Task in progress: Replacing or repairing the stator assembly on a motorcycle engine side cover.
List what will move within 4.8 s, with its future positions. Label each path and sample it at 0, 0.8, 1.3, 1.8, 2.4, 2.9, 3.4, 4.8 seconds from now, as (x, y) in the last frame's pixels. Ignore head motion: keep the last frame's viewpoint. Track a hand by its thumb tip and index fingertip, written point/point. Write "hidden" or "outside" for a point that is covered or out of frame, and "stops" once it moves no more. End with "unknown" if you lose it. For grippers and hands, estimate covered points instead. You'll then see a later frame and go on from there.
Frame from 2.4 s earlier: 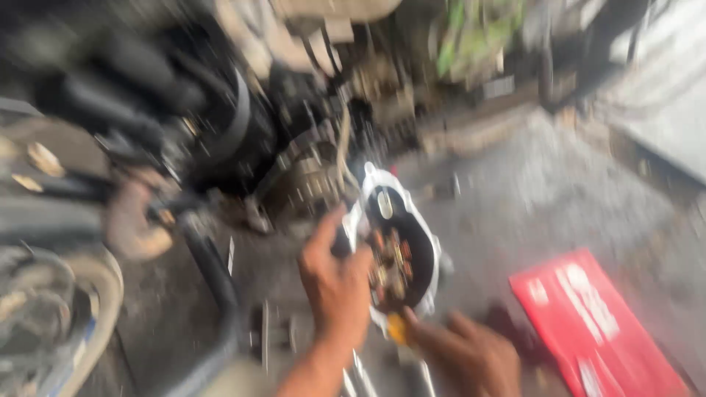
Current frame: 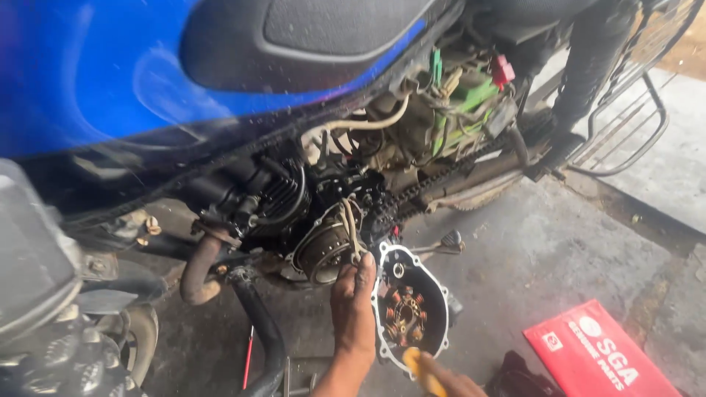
engine side cover with stator: (410, 309) (416, 299) (412, 304) (414, 299) (427, 307) (423, 299) (418, 297) (409, 291)
yellow scraper blade: hidden (395, 315) (399, 364) (388, 318) (464, 311) (436, 269) (428, 274) (414, 260)
left hand: (365, 258)/(379, 273) (369, 268)/(379, 263) (367, 268)/(379, 271) (366, 270)/(375, 268) (407, 272)/(401, 267) (393, 263)/(398, 261) (391, 259)/(395, 257) (388, 253)/(391, 262)

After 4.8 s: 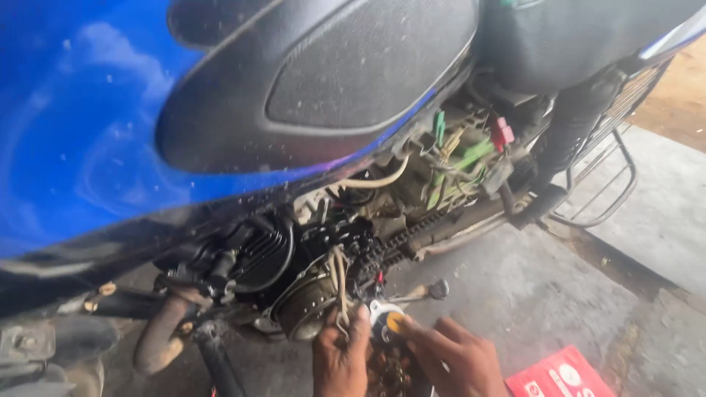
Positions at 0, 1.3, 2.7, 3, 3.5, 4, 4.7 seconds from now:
engine side cover with stator: (388, 358) (393, 361) (396, 367) (386, 373) (379, 381) (382, 374) (383, 367)
yellow scraper blade: (395, 322) (389, 313) (403, 305) (416, 321) (420, 358) (422, 369) (424, 361)
left hand: (369, 315)/(369, 322) (368, 310)/(374, 311) (365, 308)/(366, 312) (355, 313)/(363, 332) (349, 315)/(359, 337) (350, 311)/(356, 343) (348, 310)/(349, 337)
right hand: (422, 354)/(411, 326) (413, 338)/(397, 310) (424, 320)/(407, 299) (434, 344)/(427, 316) (444, 387)/(438, 356) outside/(425, 373) outside/(432, 366)

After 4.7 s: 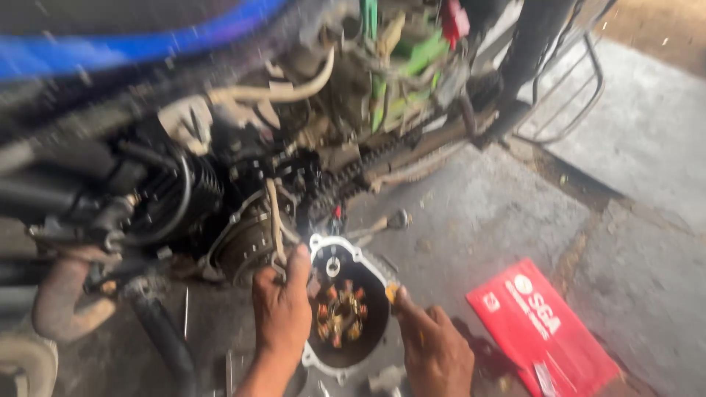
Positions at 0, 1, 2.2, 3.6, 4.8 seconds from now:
engine side cover with stator: (346, 305) (341, 314) (345, 317) hidden (380, 336)
yellow scraper blade: (393, 293) (392, 301) (401, 301) outside outside
right hand: (400, 329)/(400, 297) (401, 320)/(400, 292) (408, 327)/(406, 307) outside outside

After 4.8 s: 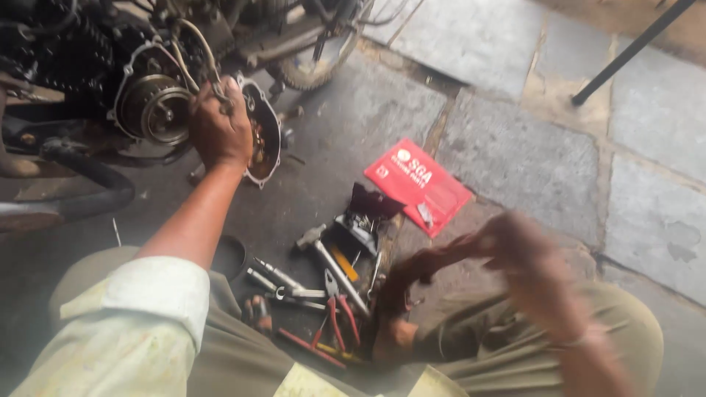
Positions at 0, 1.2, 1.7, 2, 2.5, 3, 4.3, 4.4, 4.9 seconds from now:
engine side cover with stator: (260, 132) (246, 113) (241, 116) (241, 122) (258, 81) (270, 93) (276, 90) (282, 80) (269, 107)
brown cloth rag: (425, 268) (285, 128) (273, 161) (280, 165) (278, 163) (272, 216) (250, 222) (250, 224) (310, 277)
left hand: (232, 86)/(233, 90) (209, 45)/(220, 85) (208, 43)/(217, 77) (210, 47)/(222, 74) (243, 52)/(241, 75) (254, 63)/(252, 86) (261, 62)/(258, 80) (267, 60)/(265, 68) (248, 61)/(252, 67)
right hand: (490, 246)/(485, 248) (295, 110)/(288, 103) (251, 108)/(244, 88) (254, 124)/(245, 98) (276, 165)/(274, 133) (267, 189)/(252, 165) (246, 188)/(235, 177) (243, 174)/(231, 162) (311, 250)/(300, 241)

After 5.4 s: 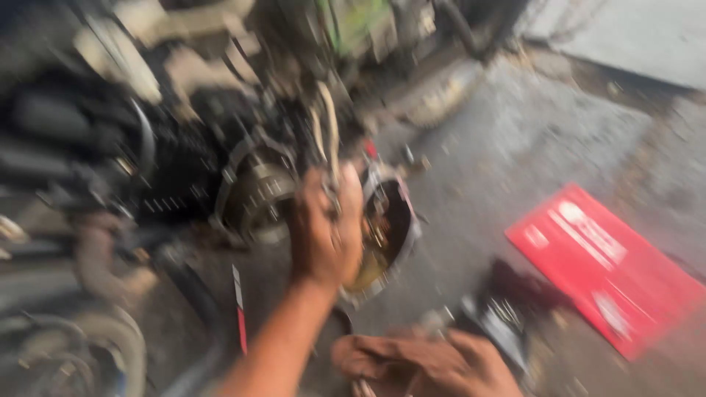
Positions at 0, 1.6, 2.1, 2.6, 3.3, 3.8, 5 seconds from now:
engine side cover with stator: (384, 232) (377, 222) (376, 203) (380, 202) (386, 206) (385, 200) (385, 217)
brown cloth rag: (388, 358) hidden hidden hidden (389, 276) (400, 266) (437, 209)
left hand: (349, 167)/(357, 172) (303, 173)/(322, 168) (302, 176)/(329, 169) (337, 170)/(350, 167) (353, 175)/(364, 174) (359, 172)/(365, 173) (356, 178)/(366, 181)

